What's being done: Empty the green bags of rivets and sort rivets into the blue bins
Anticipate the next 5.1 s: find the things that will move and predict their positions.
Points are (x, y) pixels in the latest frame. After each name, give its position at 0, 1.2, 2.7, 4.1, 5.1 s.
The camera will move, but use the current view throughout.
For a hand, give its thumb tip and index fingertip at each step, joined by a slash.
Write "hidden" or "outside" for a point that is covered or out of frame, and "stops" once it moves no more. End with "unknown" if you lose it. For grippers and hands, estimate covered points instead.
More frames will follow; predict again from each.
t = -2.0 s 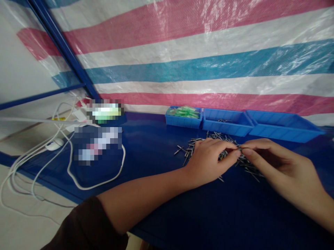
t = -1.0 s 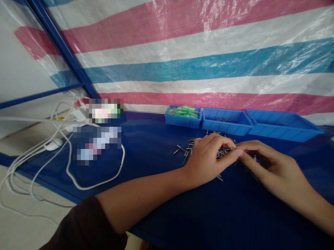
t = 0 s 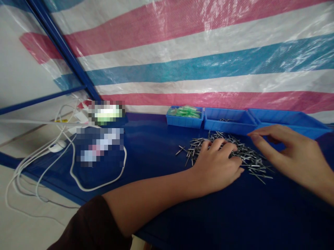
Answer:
silver rivet: hidden hidden (246, 150) (251, 110) hidden
left hand: (244, 168)/(236, 165) (231, 162)/(231, 159) (244, 154)/(245, 150) (247, 161)/(246, 143) (256, 171)/(254, 173)
right hand: (254, 138)/(250, 138) (268, 152)/(260, 156) (247, 159)/(247, 169) (254, 113)/(255, 116) (261, 144)/(257, 142)

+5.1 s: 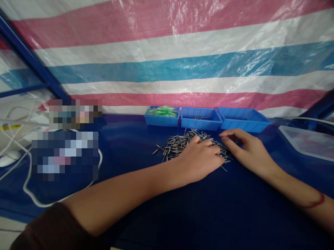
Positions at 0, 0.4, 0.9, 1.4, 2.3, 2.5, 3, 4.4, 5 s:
silver rivet: hidden hidden hidden (216, 141) (217, 142) (217, 141) (210, 110) hidden hidden
left hand: (217, 162)/(217, 163) (218, 158)/(214, 158) (213, 146)/(214, 141) (212, 143)/(213, 145) (215, 144)/(215, 144) (216, 144)/(213, 145) (191, 134)/(197, 137) (195, 149)/(193, 151) (203, 143)/(203, 145)
right hand: (222, 138)/(219, 136) (222, 141)/(218, 139) (227, 145)/(223, 143) (219, 145)/(219, 142) (219, 146)/(216, 144) (217, 148)/(213, 148) (212, 112)/(211, 117) (207, 144)/(204, 145) (208, 145)/(206, 144)

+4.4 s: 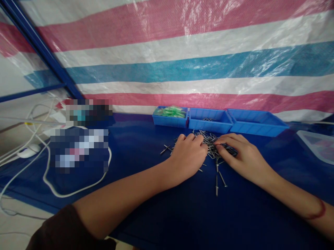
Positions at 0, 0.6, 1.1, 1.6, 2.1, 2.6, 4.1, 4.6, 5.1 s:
silver rivet: hidden (217, 142) (216, 144) (216, 144) (221, 112) hidden hidden hidden hidden
left hand: (205, 151)/(202, 153) (214, 145)/(214, 147) (215, 148)/(213, 149) (214, 146)/(213, 146) (205, 142)/(211, 138) (187, 127)/(189, 118) unknown
right hand: (218, 147)/(214, 147) (219, 148)/(217, 146) (220, 148)/(217, 145) (218, 148)/(213, 147) (223, 117)/(220, 119) (240, 120)/(235, 121) (228, 130)/(231, 119) (228, 131)/(231, 119) (236, 133)/(231, 132)

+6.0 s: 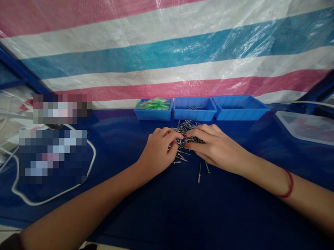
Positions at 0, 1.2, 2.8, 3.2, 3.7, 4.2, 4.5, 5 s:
silver rivet: hidden (192, 138) (192, 137) (192, 136) (190, 136) (201, 104) hidden hidden
silver rivet: (208, 167) (208, 167) (208, 167) (208, 167) (208, 167) (208, 167) (208, 167) (210, 160)
right hand: (192, 148)/(185, 148) (197, 141)/(191, 143) (196, 139)/(191, 138) (194, 139)/(192, 137) (196, 139)/(192, 138) (206, 104)/(205, 104) (211, 130)/(209, 131) (211, 137)/(207, 136)

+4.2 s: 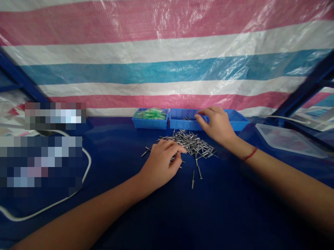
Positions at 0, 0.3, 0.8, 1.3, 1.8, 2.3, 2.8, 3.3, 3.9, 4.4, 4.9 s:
silver rivet: (199, 172) (199, 172) (202, 167) (195, 155) (193, 152) (188, 117) hidden hidden hidden hidden hidden
silver rivet: hidden hidden hidden hidden hidden hidden hidden hidden (186, 148) (184, 148) (193, 112)
left hand: (178, 154)/(186, 154) (198, 179)/(193, 176) (195, 166)/(193, 170) (191, 157)/(193, 159) (190, 155)/(192, 156) (166, 139)/(171, 136) (171, 144)/(176, 144) (178, 150)/(180, 146) (184, 151)/(185, 152) (181, 151)/(181, 151) (167, 140)/(172, 134)
right hand: (198, 117)/(197, 117) (202, 140)/(200, 141) (202, 146)/(199, 145) (197, 154)/(195, 154) (198, 155)/(197, 155) (192, 117)/(193, 118) (190, 153)/(191, 154) (187, 153)/(186, 153) (189, 150)/(188, 149) (189, 151)/(186, 152) (196, 115)/(195, 118)

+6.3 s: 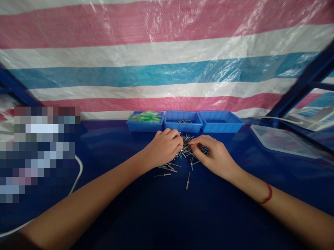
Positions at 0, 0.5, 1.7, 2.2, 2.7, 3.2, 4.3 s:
silver rivet: hidden (189, 145) (190, 114) hidden hidden hidden hidden
silver rivet: hidden hidden hidden hidden hidden (184, 148) (186, 119)
left hand: (183, 146)/(180, 147) (189, 148)/(187, 148) (172, 136)/(176, 135) (184, 143)/(185, 143) (188, 143)/(187, 144) (185, 152)/(183, 152) (166, 141)/(170, 142)
right hand: (192, 147)/(189, 147) (189, 151)/(185, 152) (192, 117)/(194, 119) (198, 135)/(196, 134) (197, 139)/(194, 139) (188, 149)/(185, 149) (190, 118)/(189, 118)

